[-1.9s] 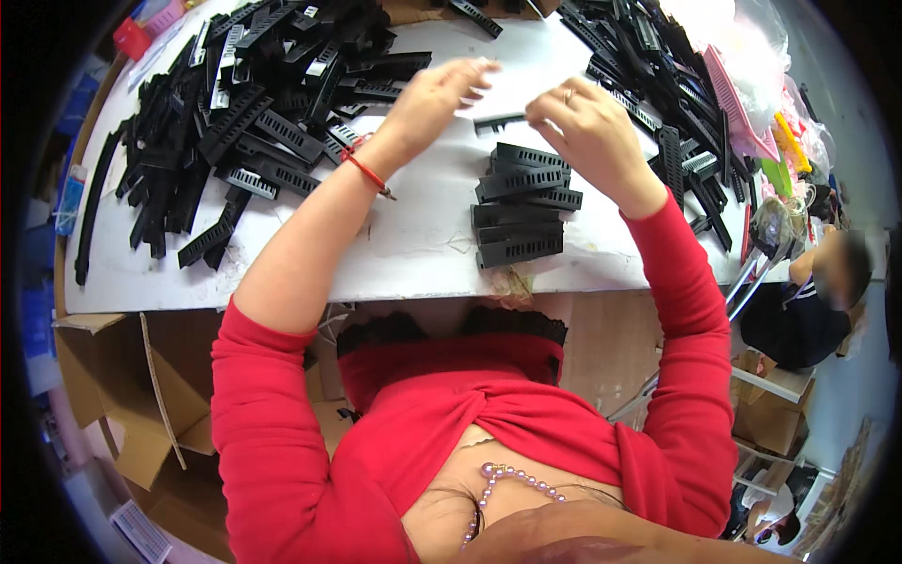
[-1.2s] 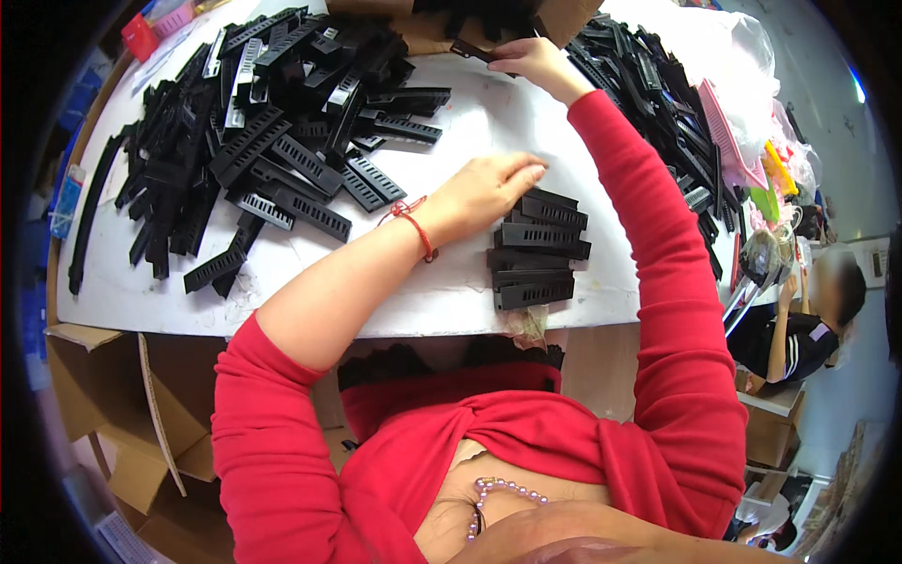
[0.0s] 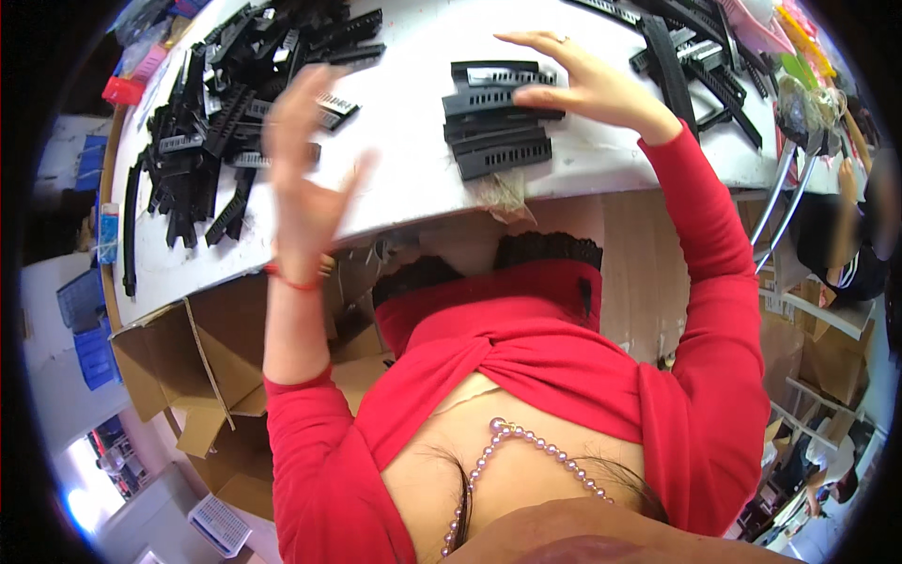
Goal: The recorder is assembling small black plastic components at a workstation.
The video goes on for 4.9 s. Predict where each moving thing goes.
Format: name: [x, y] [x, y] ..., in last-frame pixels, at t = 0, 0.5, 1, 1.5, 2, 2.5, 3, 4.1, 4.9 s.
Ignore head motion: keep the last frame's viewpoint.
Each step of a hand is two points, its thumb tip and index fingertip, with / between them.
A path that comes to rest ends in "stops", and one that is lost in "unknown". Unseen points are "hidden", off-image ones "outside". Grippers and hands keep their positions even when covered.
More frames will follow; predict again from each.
stack of black slotted plastic parts: [499, 120] [507, 100] [461, 87] [445, 103] [445, 107] [453, 86] [143, 362] hidden hidden
left hand: [374, 140]/[340, 80] [500, 139]/[503, 43] [465, 127]/[483, 32] [463, 147]/[448, 59] [463, 137]/[455, 52] [500, 72]/[475, 32] [134, 356]/[112, 329] [496, 116]/[502, 66] [477, 132]/[489, 108]
right hand: [521, 95]/[501, 35] [510, 58]/[490, 36] [504, 31]/[486, 7] [496, 47]/[479, 28] [513, 138]/[498, 99] [500, 40]/[448, 41] [114, 332]/[123, 356] outside outside

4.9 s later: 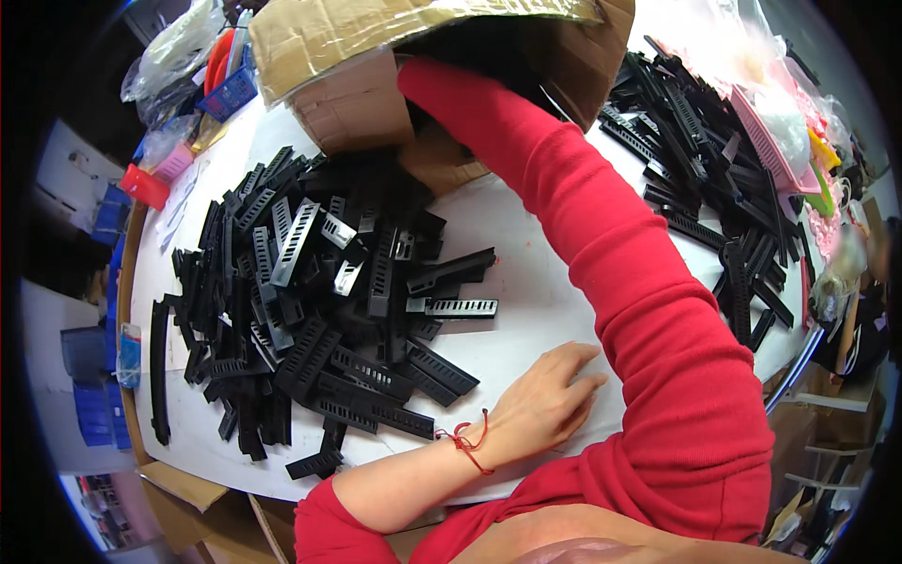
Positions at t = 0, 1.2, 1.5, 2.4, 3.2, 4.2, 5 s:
black slotted plastic part: hidden hidden hidden hidden [522, 206] [330, 250] hidden
left hand: [586, 399]/[598, 376] [605, 401]/[621, 379] [586, 401]/[602, 378] [578, 373]/[591, 351] [511, 296]/[522, 271] [336, 246]/[317, 215] [280, 235]/[288, 209]
right hand: [371, 89]/[364, 64] [450, 68]/[441, 27] [449, 94]/[451, 65] [578, 194]/[575, 147] [538, 234]/[523, 206] [496, 156]/[482, 152] [510, 167]/[504, 137]

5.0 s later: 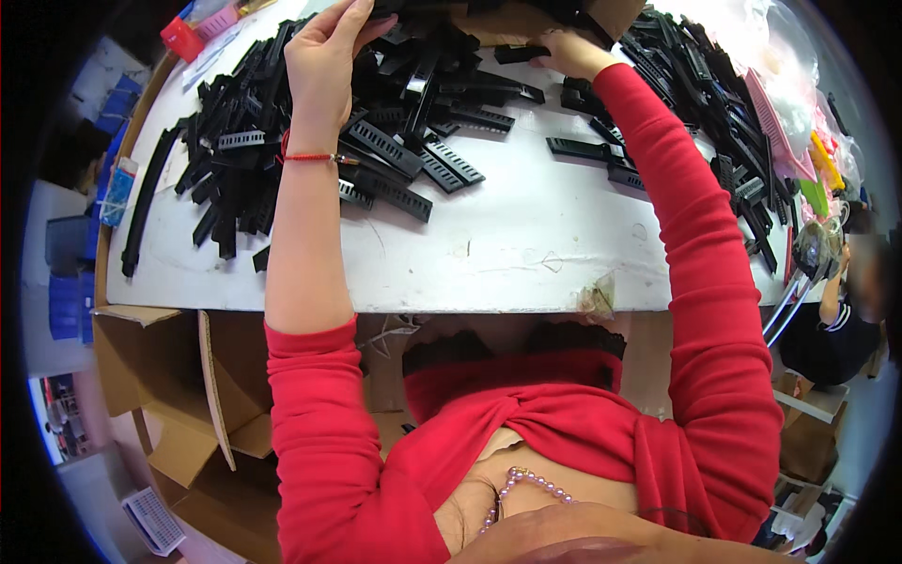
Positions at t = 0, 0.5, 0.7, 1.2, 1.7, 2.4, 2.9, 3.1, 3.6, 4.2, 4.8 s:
black slotted plastic part: [521, 54] [515, 31] [506, 30] [448, 30] hidden hidden hidden hidden hidden hidden hidden
black slotted plastic part: [581, 148] [581, 148] [581, 148] [581, 148] [579, 212] [594, 244] stops
black slotted plastic part: hidden hidden hidden hidden [612, 100] [598, 190] [604, 229] stops
black slotted plastic part: [627, 178] [627, 178] [627, 178] [627, 178] [627, 178] [642, 180] [625, 175] [599, 149] hidden hidden hidden
black slotted plastic part: hidden hidden hidden [634, 147] [634, 147] [634, 147] [634, 147] [634, 147] [643, 146] [600, 119] hidden
left hand: [364, 1]/outside [296, 17]/[279, 8] [397, 3]/outside [447, 13]/[462, 3] [572, 212]/[579, 204] [571, 192]/[590, 176] [592, 176]/[602, 143] [568, 153]/[585, 129] [453, 31]/[465, 10] [549, 128]/[563, 95] [439, 45]/[447, 14]
right hand: [539, 62]/[538, 40] [543, 52]/[538, 28] [548, 37]/[544, 20] [594, 99]/[592, 89] [625, 92]/[613, 91] [654, 183]/[652, 161] [635, 168]/[623, 169] [620, 147]/[605, 152] [628, 145]/[639, 132] [604, 125]/[583, 118] [589, 95]/[596, 87]

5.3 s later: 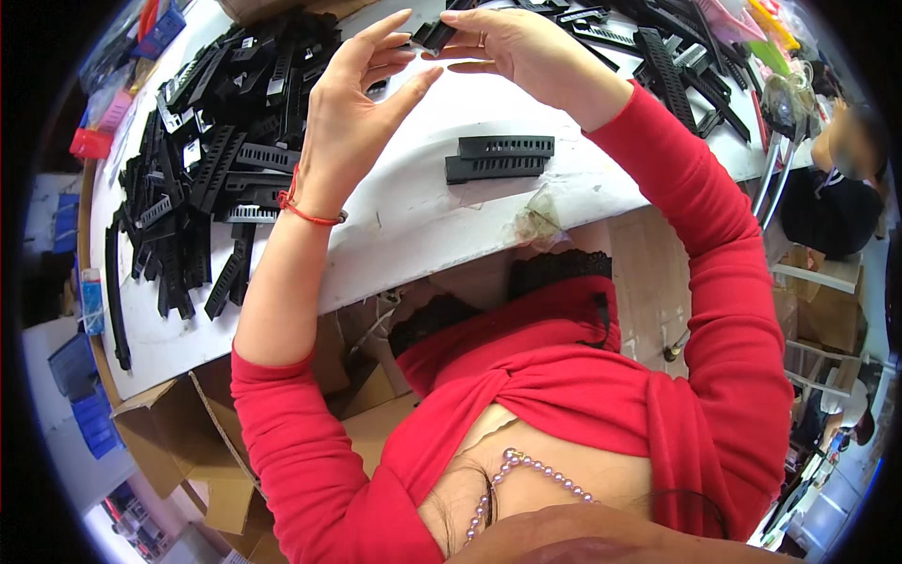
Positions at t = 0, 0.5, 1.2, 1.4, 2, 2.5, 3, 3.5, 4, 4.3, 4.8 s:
black slotted plastic part: [438, 31] [439, 29] [174, 54] hidden hidden hidden hidden hidden hidden hidden hidden
black slotted plastic part: hidden hidden [461, 27] [456, 26] [478, 82] [512, 140] stops
black slotted plastic part: hidden hidden hidden hidden [552, 50] [529, 39] [472, 106] hidden hidden hidden hidden
black slotted plastic part: hidden hidden hidden hidden hidden hidden hidden [485, 20] [457, 21] [490, 78] [507, 122]
black slotted plastic part: hidden hidden hidden hidden hidden hidden hidden hidden hidden [540, 39] [485, 21]
left hand: [429, 71]/[409, 18] [403, 62]/[399, 33] [153, 80]/[152, 82] [189, 57]/[173, 49] [453, 103]/[462, 72] [449, 92]/[462, 84] [452, 117]/[472, 73] [447, 24]/[446, 6] [409, 26]/[423, 37] [450, 69]/[454, 77] [434, 19]/[465, 35]
right hand: [452, 13]/[433, 35] outside/[446, 6] [483, 30]/[472, 19] [471, 34]/[461, 17] [547, 25]/[556, 9] [550, 38]/[547, 39] [477, 58]/[480, 46] [488, 21]/[465, 26] [537, 27]/[553, 19] [541, 49]/[542, 44] outside

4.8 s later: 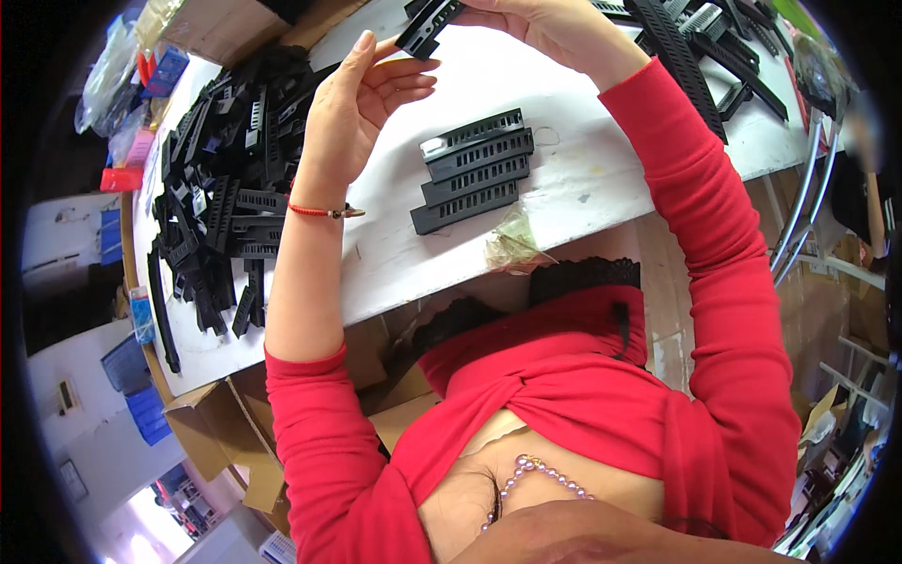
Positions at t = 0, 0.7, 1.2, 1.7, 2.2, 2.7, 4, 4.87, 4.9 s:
black slotted plastic part: [430, 24] [264, 25] hidden hidden hidden hidden hidden hidden hidden
black slotted plastic part: hidden hidden outside [412, 34] [256, 15] [367, 53] [466, 125] stops
black slotted plastic part: hidden hidden hidden hidden hidden hidden [428, 79] [441, 116] [441, 116]
black slotted plastic part: hidden hidden hidden hidden hidden [550, 1] [576, 20] [481, 62] [479, 61]
left hand: [366, 42]/[411, 45] [248, 49]/[251, 38] [246, 67]/[233, 46] [388, 55]/[402, 31] [238, 58]/[233, 43] [329, 82]/[329, 64] [398, 104]/[401, 74] [360, 86]/[379, 55] [360, 86]/[378, 55]
right hand: outside outside outside [436, 3]/[433, 4] outside outside outside [516, 45]/[490, 33] [513, 54]/[488, 43]

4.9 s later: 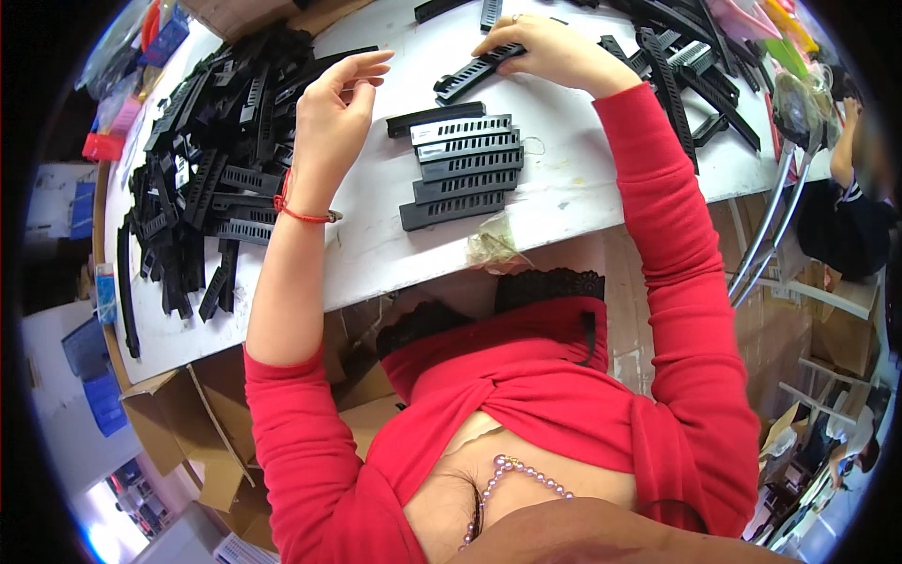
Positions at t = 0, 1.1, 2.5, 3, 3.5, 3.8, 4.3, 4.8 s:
black slotted plastic part: [476, 72] [409, 40] hidden hidden hidden hidden hidden hidden
black slotted plastic part: hidden hidden [364, 35] [457, 103] hidden hidden hidden hidden
stack of black slotted plastic parts: hidden hidden hidden hidden [471, 159] [468, 132] [450, 117] [459, 110]
left hand: [363, 79]/[385, 53] [349, 50]/[375, 42] [303, 51]/[305, 28] [309, 82]/[314, 48] [462, 214]/[469, 105] [454, 177]/[479, 70] [438, 159]/[467, 68] [450, 123]/[456, 54]
right hand: [508, 70]/[487, 57] [467, 28]/[429, 16] [418, 29]/[397, 15] [484, 85]/[468, 55] [486, 44]/[450, 48] [486, 46]/[474, 24] [486, 25]/[480, 23] [478, 39]/[475, 37]

